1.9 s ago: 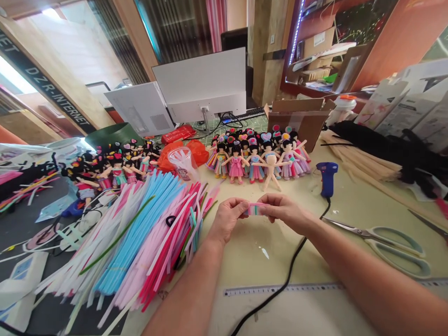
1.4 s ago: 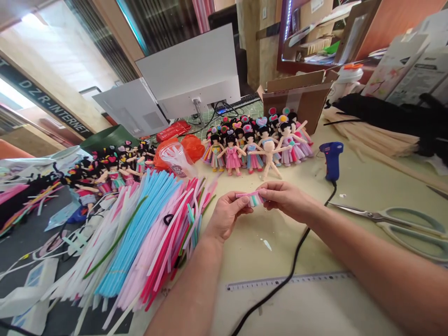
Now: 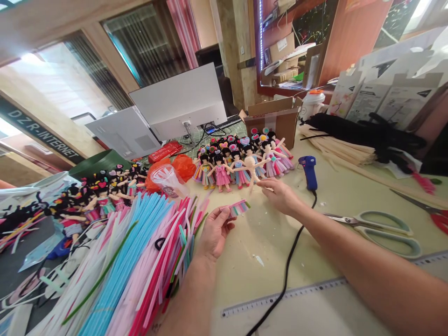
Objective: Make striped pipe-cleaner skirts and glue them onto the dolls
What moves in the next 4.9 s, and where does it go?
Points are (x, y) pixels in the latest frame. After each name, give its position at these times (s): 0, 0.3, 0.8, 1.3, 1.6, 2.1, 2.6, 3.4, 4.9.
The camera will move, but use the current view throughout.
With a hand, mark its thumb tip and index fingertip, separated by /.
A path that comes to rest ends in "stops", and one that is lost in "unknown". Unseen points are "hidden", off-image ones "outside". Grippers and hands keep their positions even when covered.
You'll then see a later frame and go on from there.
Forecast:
striped pipe-cleaner skirt strip: (239, 208) (231, 205) (236, 206) (263, 198) (269, 208) stops
bare beige pipe-cleaner doll: (253, 172) (234, 194) (236, 206) (236, 202) stops
blue hot glue gun: (309, 169) (309, 169) (309, 169) (309, 169) (309, 169) (309, 169) (309, 169) (308, 166) (304, 190)
pale green scissors: (365, 226) (365, 226) (365, 226) (365, 226) (365, 226) (356, 222) (355, 176) stops
left hand: (231, 207)/(228, 210) (225, 204)/(221, 207) (236, 210)/(236, 205) (251, 224)/(253, 208) (247, 221)/(251, 217) (272, 223)/(274, 214) (273, 215)/(271, 204) (274, 220)/(271, 208) (275, 217)/(276, 215)
right hand: (262, 190)/(252, 187) (249, 208)/(241, 207) (241, 204)/(244, 215) (263, 201)/(267, 200) (274, 205)/(273, 202) (351, 224)/(347, 222) (326, 178)/(326, 172) (303, 175)/(298, 172) (299, 200)/(308, 206)

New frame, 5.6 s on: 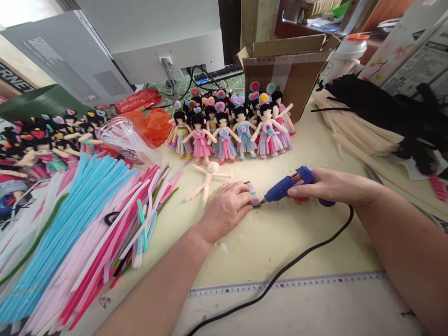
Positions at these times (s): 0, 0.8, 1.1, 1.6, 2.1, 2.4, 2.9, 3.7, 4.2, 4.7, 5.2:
blue hot glue gun: (294, 183) (294, 182) (294, 181) (293, 179) (293, 179) (293, 179) (292, 177) (290, 173) (289, 173) stops
right hand: (285, 197)/(297, 202) (284, 199)/(295, 200) (284, 197)/(298, 200) (282, 195)/(299, 199) (281, 194)/(299, 197) (282, 194)/(298, 197) (278, 188)/(294, 193) (276, 183)/(292, 190) (274, 181)/(285, 186) (273, 179)/(284, 185) (272, 177)/(282, 184)

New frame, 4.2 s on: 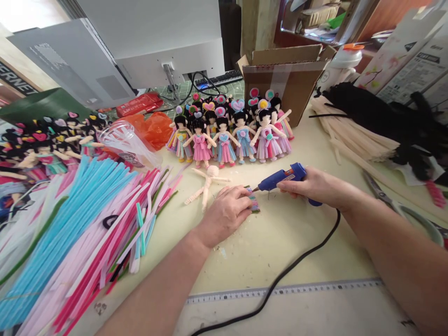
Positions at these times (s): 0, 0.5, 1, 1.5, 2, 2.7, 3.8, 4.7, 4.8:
right hand: (273, 185)/(284, 190) (272, 184)/(283, 190) (271, 182)/(281, 188) (271, 180)/(280, 188) (271, 181)/(279, 187) (272, 184)/(283, 190) (277, 189)/(288, 192) (278, 198)/(293, 202) (278, 198)/(292, 201)

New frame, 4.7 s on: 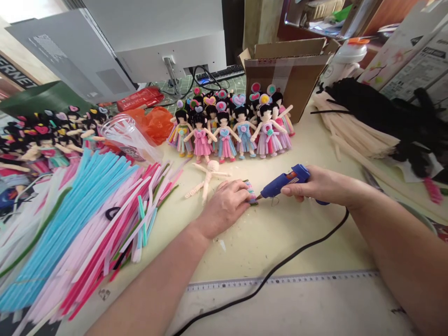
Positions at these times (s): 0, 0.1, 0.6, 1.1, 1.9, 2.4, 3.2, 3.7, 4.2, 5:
striped pipe-cleaner skirt strip: (251, 192) (251, 192) (251, 192) (251, 193) (251, 192) (251, 193) (246, 189) (241, 184) (233, 179) (216, 192)
bare beige pipe-cleaner doll: (209, 175) (209, 175) (209, 175) (209, 175) (209, 175) (209, 175) (209, 175) (209, 175) (208, 176) (219, 179)
blue hot glue gun: (290, 179) (291, 179) (290, 179) (291, 180) (292, 182) (301, 175) (332, 156) (343, 159) stops
left hand: (249, 204)/(253, 201) (249, 203)/(253, 201) (249, 204)/(253, 201) (249, 203)/(253, 202) (250, 203)/(253, 202) (249, 203)/(253, 203) (247, 199)/(248, 201) (228, 185)/(223, 187) (206, 185)/(201, 189) (229, 194)/(216, 185)
right hand: (277, 192)/(291, 197) (277, 192)/(290, 196) (276, 192)/(287, 194) (277, 195)/(287, 195) (278, 198)/(292, 198) (285, 191)/(295, 193) (323, 158)/(332, 155) (252, 198)/(253, 186) (244, 188)/(248, 187) (227, 201)/(229, 200)

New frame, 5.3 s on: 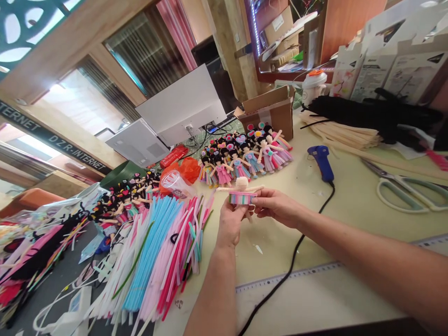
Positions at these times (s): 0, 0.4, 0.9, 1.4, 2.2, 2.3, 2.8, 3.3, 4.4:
striped pipe-cleaner skirt strip: (242, 199) (243, 199) (244, 198) (244, 198) (245, 200) (244, 200) (246, 202) (247, 202) (250, 206)
bare beige pipe-cleaner doll: (242, 193) (242, 193) (243, 194) (245, 195) (247, 196) (248, 196) (251, 198) stops
left hand: (252, 201)/(246, 195) (252, 203)/(245, 195) (241, 195)/(244, 198) (244, 195)/(245, 197) (246, 197)/(247, 202) (247, 197)/(248, 202) (250, 201)/(252, 205) (246, 198)/(255, 202) (248, 197)/(249, 200)
right hand: (249, 202)/(252, 204) (249, 201)/(253, 202) (248, 200)/(254, 203) (249, 198)/(247, 202) (251, 200)/(253, 196) stops

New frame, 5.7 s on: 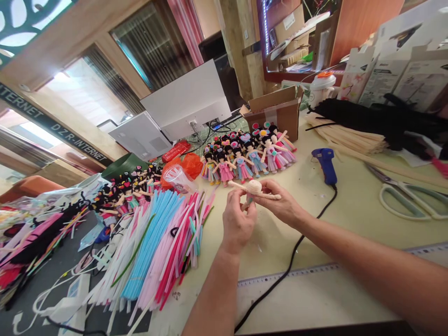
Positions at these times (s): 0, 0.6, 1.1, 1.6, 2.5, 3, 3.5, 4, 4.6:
left hand: (255, 203)/(250, 193) (252, 199)/(250, 192) (253, 199)/(252, 193) (259, 198)/(252, 192) (252, 194)/(255, 200) (254, 194)/(255, 203) (249, 193)/(249, 200) stops
right hand: (252, 196)/(252, 191) (252, 195)/(251, 190) (252, 195)/(252, 192) (254, 196)/(252, 195) (255, 192)/(256, 192) (256, 196)/(257, 192) (253, 198)/(259, 196) (254, 197)/(263, 206) (254, 194)/(263, 202)

